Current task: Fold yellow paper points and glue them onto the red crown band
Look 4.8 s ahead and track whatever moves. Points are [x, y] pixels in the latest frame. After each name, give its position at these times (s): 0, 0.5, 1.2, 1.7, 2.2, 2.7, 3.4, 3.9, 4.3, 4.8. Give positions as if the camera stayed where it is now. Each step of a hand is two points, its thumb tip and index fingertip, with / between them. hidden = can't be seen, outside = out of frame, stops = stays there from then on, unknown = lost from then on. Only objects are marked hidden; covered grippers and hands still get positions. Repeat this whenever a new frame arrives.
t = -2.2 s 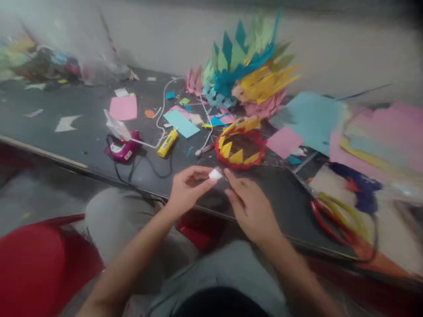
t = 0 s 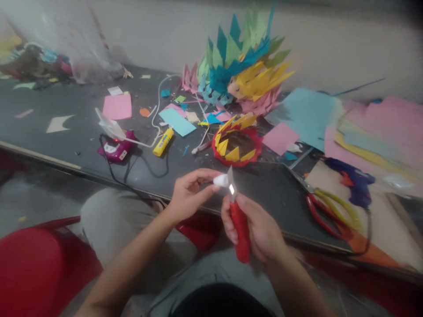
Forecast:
small white glue chunk: [221, 180] [221, 181] [213, 175] [221, 182] [219, 182] [200, 163] [223, 185] [215, 176] [215, 180] [221, 185]
red utility knife: [239, 222] [236, 228] [241, 226] [235, 208] [231, 208] [237, 221] [237, 231] [233, 242] [240, 216] [232, 217]
left hand: [219, 188]/[220, 176] [216, 190]/[219, 176] [209, 184]/[210, 171] [219, 191]/[220, 180] [218, 191]/[217, 179] [198, 171]/[193, 160] [220, 193]/[223, 180] [212, 184]/[212, 172] [211, 189]/[210, 176] [222, 195]/[220, 183]
right hand: [234, 194]/[226, 208] [230, 199]/[228, 218] [235, 200]/[223, 210] [235, 200]/[224, 180] [229, 205]/[219, 183] [240, 204]/[225, 192] [233, 204]/[229, 224] [226, 214]/[220, 240] [243, 199]/[224, 190] [232, 204]/[216, 193]

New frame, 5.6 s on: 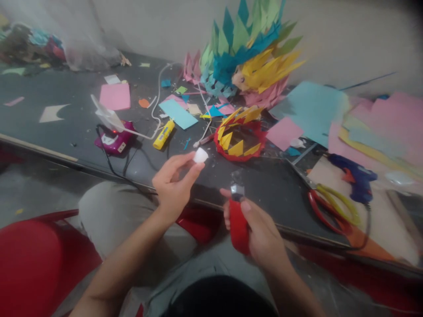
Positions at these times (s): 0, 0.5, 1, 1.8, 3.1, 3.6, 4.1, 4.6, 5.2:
small white glue chunk: [200, 156] [219, 170] [218, 177] [231, 194] [225, 184] [225, 184] [225, 186] [222, 186] [227, 190]
red utility knife: [239, 218] [263, 230] [263, 229] [249, 221] [240, 228] [242, 225] [235, 227] [231, 228] [235, 228]
left hand: [200, 165]/[195, 155] [213, 179]/[215, 164] [213, 176]/[219, 170] [230, 188]/[229, 189] [230, 199]/[216, 189] [232, 197]/[215, 186] [233, 199]/[215, 191] [228, 199]/[213, 190] [233, 203]/[221, 192]
right hand: [241, 200]/[224, 192] [254, 212]/[258, 216] [256, 211]/[257, 217] [237, 202]/[238, 208] [227, 203]/[226, 213] [231, 203]/[230, 211] [231, 198]/[226, 210] [230, 199]/[223, 213] [231, 196]/[225, 207]

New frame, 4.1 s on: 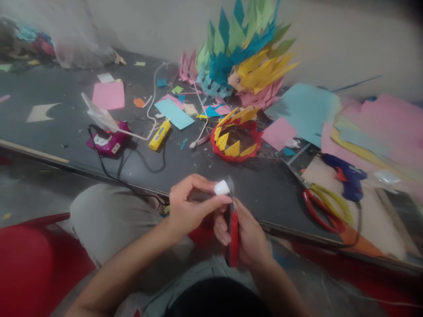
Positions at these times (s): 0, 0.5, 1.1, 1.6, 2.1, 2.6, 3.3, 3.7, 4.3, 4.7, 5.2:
small white glue chunk: [222, 188] [219, 188] [224, 192] [218, 186] [178, 152] [183, 158] [177, 138] [170, 138] [231, 185] [249, 181] [284, 178]
red utility knife: [233, 229] [228, 229] [232, 230] [228, 226] [244, 216] [269, 217] [267, 208] [247, 182] [286, 189] stops
yellow glue stick tube: [159, 137] [159, 137] [159, 137] [159, 137] [159, 137] [159, 137] [159, 137] [159, 137] [159, 137] [163, 131] [213, 177]
yellow glue stick cap: [167, 124] [167, 124] [167, 124] [167, 124] [167, 124] [167, 124] [167, 124] [167, 124] [167, 124] [169, 126] [221, 170]
left hand: [230, 200]/[212, 193] [225, 200]/[210, 192] [230, 204]/[218, 193] [223, 198]/[211, 190] [186, 158]/[174, 148] [184, 164]/[181, 154] [177, 142]/[176, 133] [173, 142]/[169, 135] [228, 194]/[225, 183] [177, 136]/[169, 125] [226, 180]/[225, 168]
right hand: [227, 199]/[223, 212] [227, 199]/[220, 214] [228, 197]/[222, 208] [229, 201]/[220, 216] [227, 210]/[231, 192] [254, 202]/[250, 180] [251, 208]/[243, 199] [249, 185]/[237, 177] [235, 196]/[238, 174] [249, 186]/[256, 166] [283, 184]/[310, 153]

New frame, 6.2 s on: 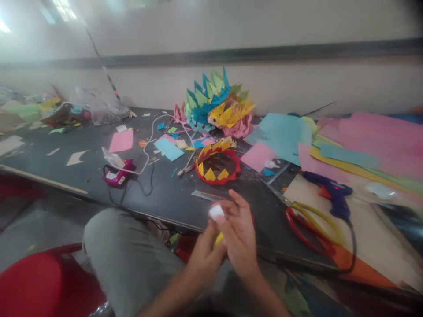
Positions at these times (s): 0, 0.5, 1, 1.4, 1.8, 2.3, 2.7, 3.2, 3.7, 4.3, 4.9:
small white glue chunk: [217, 212] [235, 221] [249, 231] [348, 202] [244, 187] [242, 204] [229, 223] [229, 226] [214, 210] [230, 210] [226, 208]
yellow glue stick tube: [219, 240] [236, 251] [237, 260] [228, 274] [196, 235] [209, 225] [214, 227] [217, 229] [212, 217] [218, 215] [212, 214]
yellow glue stick cap: [221, 237] [241, 234] [268, 229] [294, 225] [272, 215] [255, 207] [253, 205] [255, 206] [258, 206] [248, 204] [266, 209]
left hand: [228, 235]/[229, 232] [235, 252]/[234, 253] [277, 306]/[256, 283] [243, 307]/[258, 281] [212, 240]/[212, 232] [226, 227]/[223, 225] [232, 234]/[231, 231] [237, 238]/[231, 237] [226, 222]/[215, 222] [226, 222]/[225, 215] [220, 214]/[226, 219]
right hand: [221, 213]/[230, 192] [236, 219]/[261, 195] [257, 230]/[261, 184] [333, 203]/[359, 154] [242, 191]/[259, 168] [243, 205]/[249, 184] [229, 226]/[226, 214] [240, 225]/[233, 194] [279, 172]/[273, 167] [256, 208]/[245, 196] [261, 201]/[259, 202]

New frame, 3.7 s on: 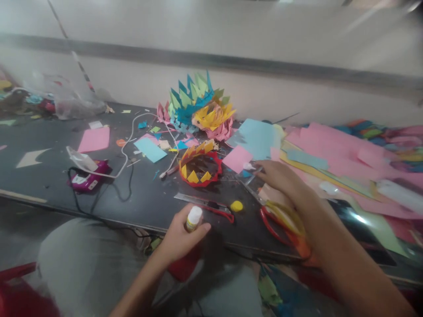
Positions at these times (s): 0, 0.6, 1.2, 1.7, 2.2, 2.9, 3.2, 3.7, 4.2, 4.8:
small white glue chunk: [196, 212] [212, 212] [207, 210] [212, 213] [228, 209] [237, 209] [237, 210] [236, 213] [227, 210] hidden
yellow glue stick tube: [192, 223] [200, 220] [197, 221] [201, 223] [214, 227] [215, 224] [214, 227] [214, 230] [209, 224] [217, 234]
yellow glue stick cap: [237, 206] [228, 205] [244, 209] [220, 226] [237, 224] [241, 226] [241, 227] [240, 230] [244, 223] [241, 222]
left hand: [207, 224]/[197, 224] [207, 224]/[207, 216] [201, 217]/[207, 220] [203, 225]/[212, 219] [215, 243]/[217, 237] [214, 236]/[206, 232] [213, 238]/[206, 234] [213, 241]/[205, 236] [208, 236]/[202, 230] [214, 247]/[207, 239]
right hand: [255, 173]/[250, 168] [235, 209]/[226, 197] [239, 201]/[238, 203] [204, 224]/[200, 213] [218, 220]/[214, 217] [221, 219]/[238, 199] [221, 221]/[234, 205] [221, 224]/[234, 210] [240, 226]/[257, 181] [247, 215]/[241, 192]

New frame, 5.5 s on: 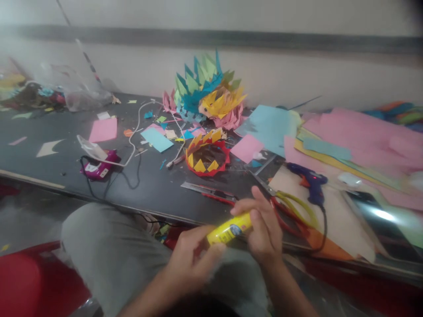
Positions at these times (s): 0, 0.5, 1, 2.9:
yellow glue stick tube: [227, 232] [174, 188] [146, 156] [151, 156]
yellow glue stick cap: [247, 221] [171, 174] [141, 148] [144, 145]
left hand: [220, 241]/[223, 243] [180, 194]/[178, 190] [153, 159]/[148, 156] [223, 264]/[225, 227]
right hand: [255, 210]/[246, 189] [238, 240]/[223, 240] [216, 244]/[215, 232] [220, 253]/[210, 226]

